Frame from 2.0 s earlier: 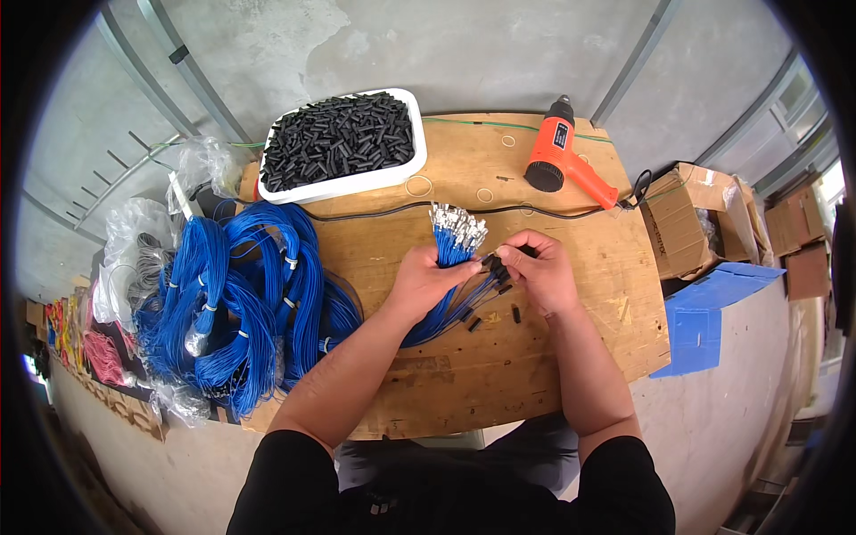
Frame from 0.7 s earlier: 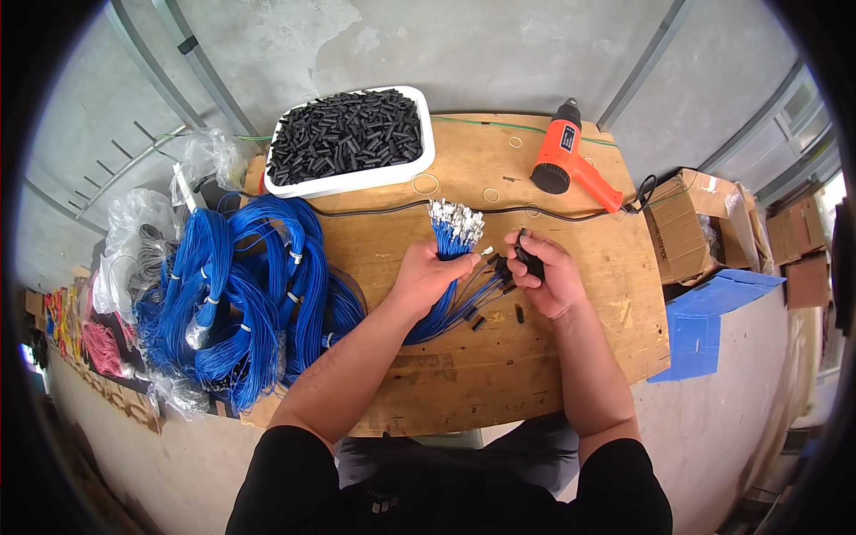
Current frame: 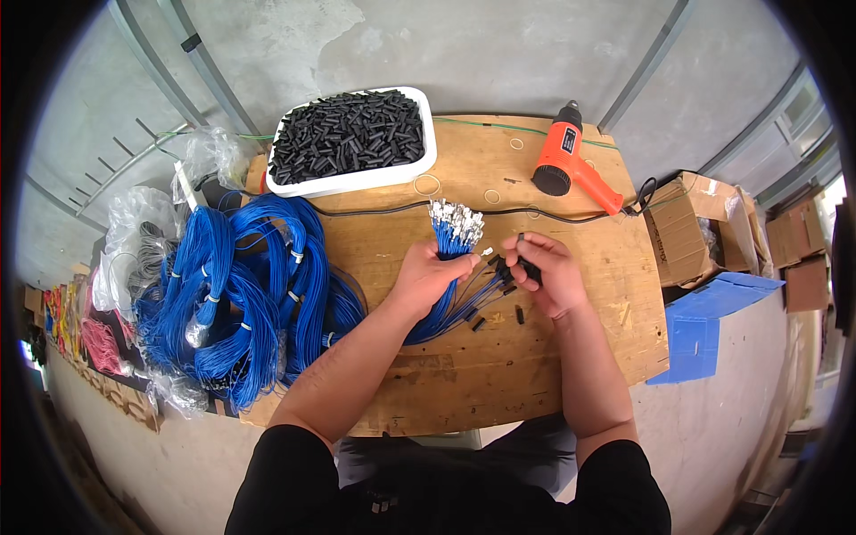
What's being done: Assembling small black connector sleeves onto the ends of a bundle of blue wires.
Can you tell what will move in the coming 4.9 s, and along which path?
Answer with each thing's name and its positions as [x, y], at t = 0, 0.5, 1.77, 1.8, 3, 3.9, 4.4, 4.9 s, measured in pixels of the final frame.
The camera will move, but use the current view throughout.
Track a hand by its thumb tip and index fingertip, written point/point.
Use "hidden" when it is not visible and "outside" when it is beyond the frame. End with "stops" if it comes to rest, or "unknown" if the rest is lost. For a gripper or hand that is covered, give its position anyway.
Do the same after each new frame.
left hand: [475, 258]/[469, 264] [477, 259]/[471, 265] [478, 267]/[476, 267] [478, 267]/[476, 267] [479, 265]/[476, 267] [487, 273]/[486, 270] [481, 265]/[480, 264] [479, 261]/[476, 265]
right hand: [526, 243]/[511, 240] [500, 266]/[491, 255] [508, 253]/[501, 248] [507, 253]/[501, 248] [513, 245]/[499, 250] [503, 250]/[498, 242] [497, 253]/[492, 248] [497, 257]/[492, 252]

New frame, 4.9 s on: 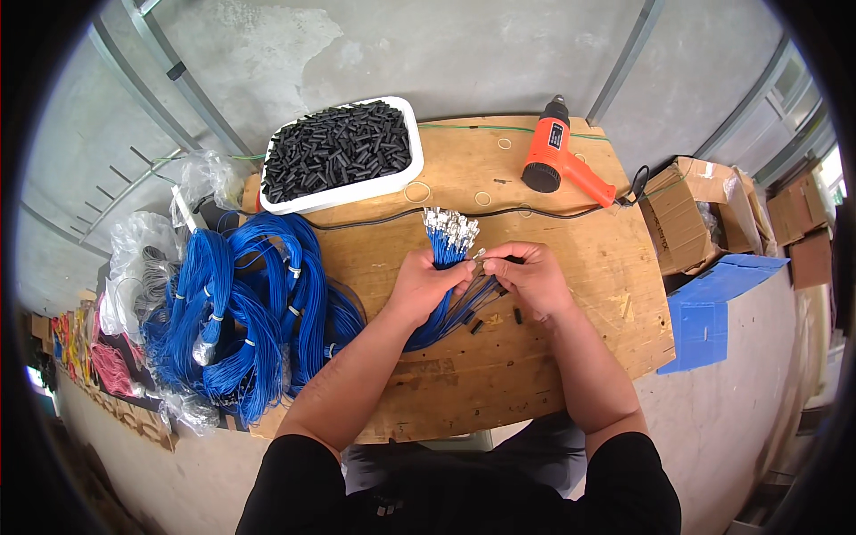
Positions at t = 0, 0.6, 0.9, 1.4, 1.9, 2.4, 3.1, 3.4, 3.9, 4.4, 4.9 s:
right hand: [490, 259]/[484, 254] [515, 242]/[502, 231] [519, 235]/[506, 231] [517, 242]/[504, 233] [512, 248]/[505, 241] [510, 247]/[508, 241] [495, 256]/[495, 249] [498, 256]/[497, 249] [498, 258]/[498, 249] [510, 244]/[502, 246] [504, 248]/[499, 251]

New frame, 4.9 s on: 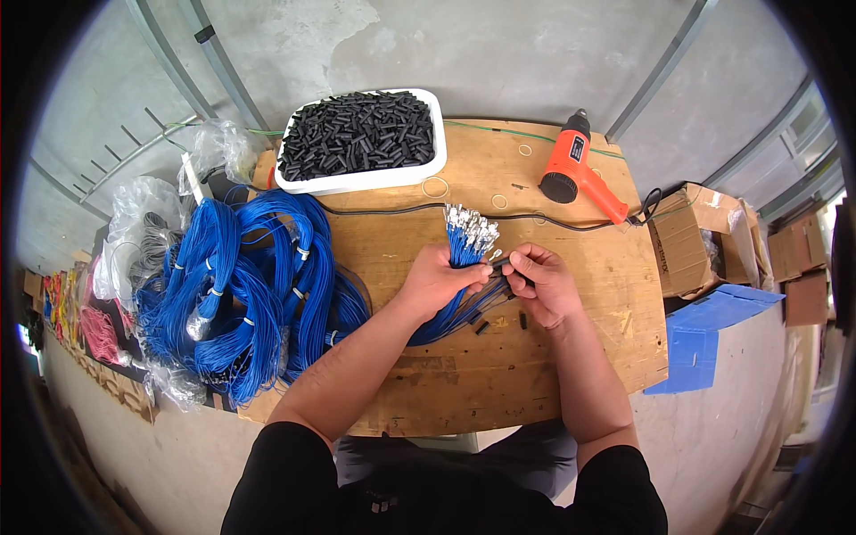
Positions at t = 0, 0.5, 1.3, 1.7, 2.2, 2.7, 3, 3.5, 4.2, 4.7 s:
handful of black connector sleeves: [526, 278] [537, 275] [536, 269] [535, 265] stops
right hand: [517, 253]/[512, 255] [528, 249]/[523, 244] [533, 246]/[524, 239] [531, 244]/[525, 244] [511, 260]/[510, 249] stops

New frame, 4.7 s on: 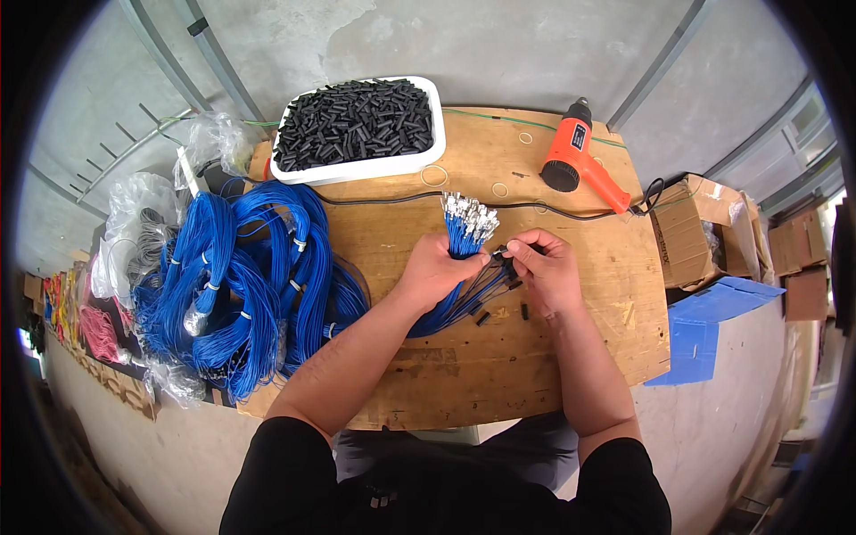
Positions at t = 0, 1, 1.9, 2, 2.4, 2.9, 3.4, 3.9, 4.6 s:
handful of black connector sleeves: [536, 249] [533, 251] [526, 268] [533, 265] [535, 246] [527, 248] [535, 247] [527, 253] [533, 257]
right hand: [513, 243]/[512, 241] [509, 247]/[509, 246] [518, 241]/[514, 247] [524, 238]/[520, 241] [518, 241]/[511, 232] [506, 250]/[506, 243] [512, 243]/[510, 242] [505, 249]/[502, 248] [529, 237]/[522, 228]

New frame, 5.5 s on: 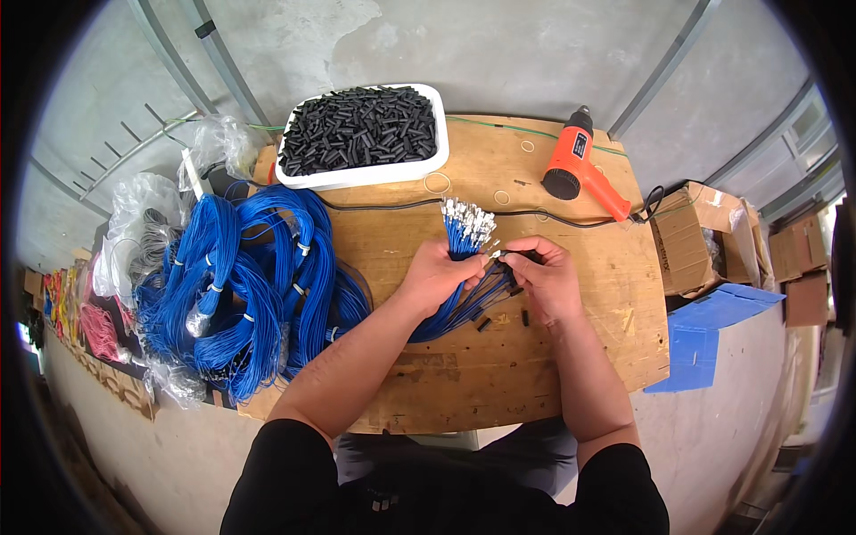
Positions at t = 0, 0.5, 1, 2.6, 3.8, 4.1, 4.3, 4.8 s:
handful of black connector sleeves: [531, 255] [536, 257] [539, 256] [539, 258] [536, 269] [517, 251] [513, 251] [509, 253]
right hand: [510, 257]/[509, 246] [511, 253]/[508, 244] [517, 249]/[513, 244] [513, 251]/[509, 250] [529, 247]/[520, 238] [522, 250]/[518, 244] stops

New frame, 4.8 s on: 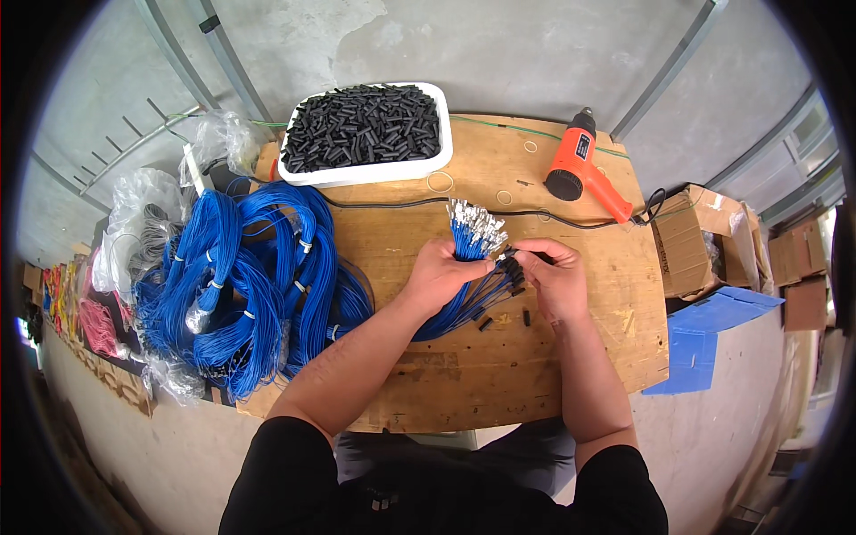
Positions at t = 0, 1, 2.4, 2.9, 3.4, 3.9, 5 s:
single black connector sleeve: [527, 317] [527, 317] [527, 317] [527, 319] [534, 230] [534, 241] [522, 242]
right hand: [520, 254]/[517, 244] [520, 253]/[517, 246] [538, 256]/[535, 261] [530, 320]/[536, 314] [539, 234]/[537, 225] [512, 244]/[504, 238] [525, 241]/[516, 232]

